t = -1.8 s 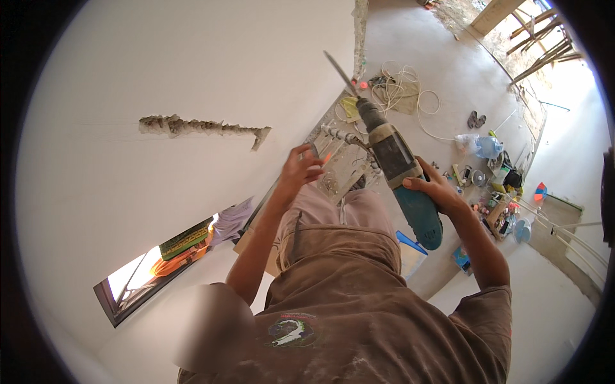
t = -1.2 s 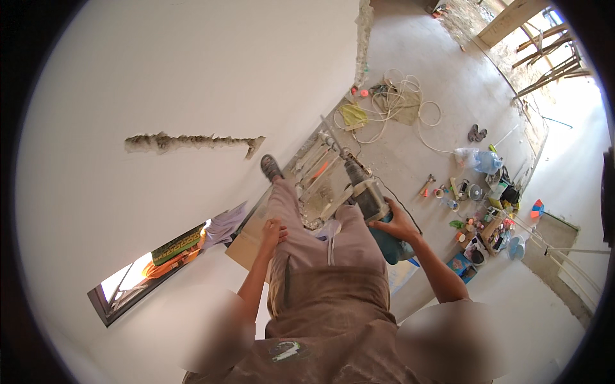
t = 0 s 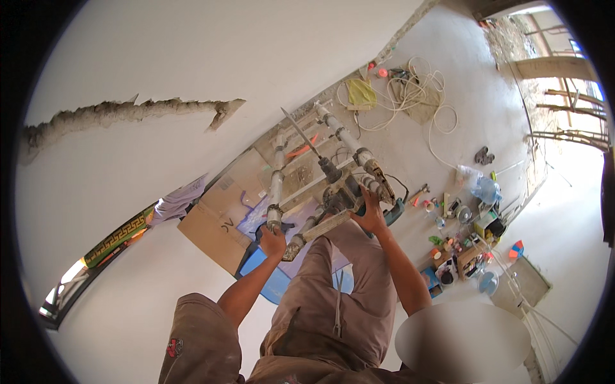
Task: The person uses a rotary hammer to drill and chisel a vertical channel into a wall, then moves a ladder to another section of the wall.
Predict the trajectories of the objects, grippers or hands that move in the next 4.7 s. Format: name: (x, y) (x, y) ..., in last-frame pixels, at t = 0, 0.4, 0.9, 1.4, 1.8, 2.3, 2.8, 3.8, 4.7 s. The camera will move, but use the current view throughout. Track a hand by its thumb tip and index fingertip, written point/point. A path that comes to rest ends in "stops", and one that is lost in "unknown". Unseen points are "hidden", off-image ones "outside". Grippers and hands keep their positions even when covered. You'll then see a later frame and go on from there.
left hand: (277, 227)/(268, 228) (275, 226)/(265, 226) (267, 221)/(268, 222) (270, 250)/(276, 232) (282, 254)/(285, 241) (286, 244)/(288, 241) (283, 234)/(279, 229) (255, 220)/(246, 223) (279, 248)/(273, 256)
right hand: (351, 213)/(363, 185) (386, 171)/(388, 149) (375, 173)/(365, 162) (382, 176)/(369, 171) (393, 175)/(381, 175) (388, 177)/(381, 178) (387, 144)/(376, 145) (445, 188)/(446, 181) (423, 113)/(422, 106)

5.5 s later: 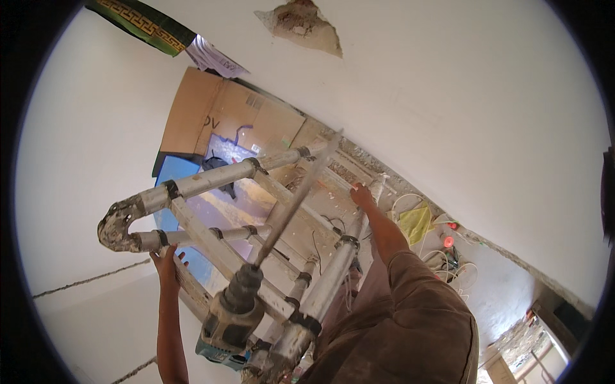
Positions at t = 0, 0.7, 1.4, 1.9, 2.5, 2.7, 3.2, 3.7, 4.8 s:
teal rotary hammer with chisel bit: (233, 317) (225, 340) (245, 334) (260, 317) (250, 333) (252, 330) (247, 337) (245, 339) (242, 306)
folding aluminium ladder: (255, 245) (252, 244) (261, 264) (259, 242) (262, 250) (261, 246) (260, 252) (256, 245) (270, 249)
left hand: (174, 244)/(160, 243) (170, 264)/(154, 258) (190, 267)/(193, 269) (195, 252)/(208, 255) (181, 280)/(197, 283) (180, 277)/(196, 280) (175, 284)/(190, 290) (173, 284)/(187, 291) (182, 256)/(197, 260)
right hand: (351, 188)/(357, 183) (341, 186)/(349, 189) (355, 179)/(362, 180) (367, 173)/(369, 168) (334, 167)/(342, 172) (332, 167)/(339, 171) (328, 172)/(335, 176) (326, 178)/(334, 183) (398, 225)/(397, 226)

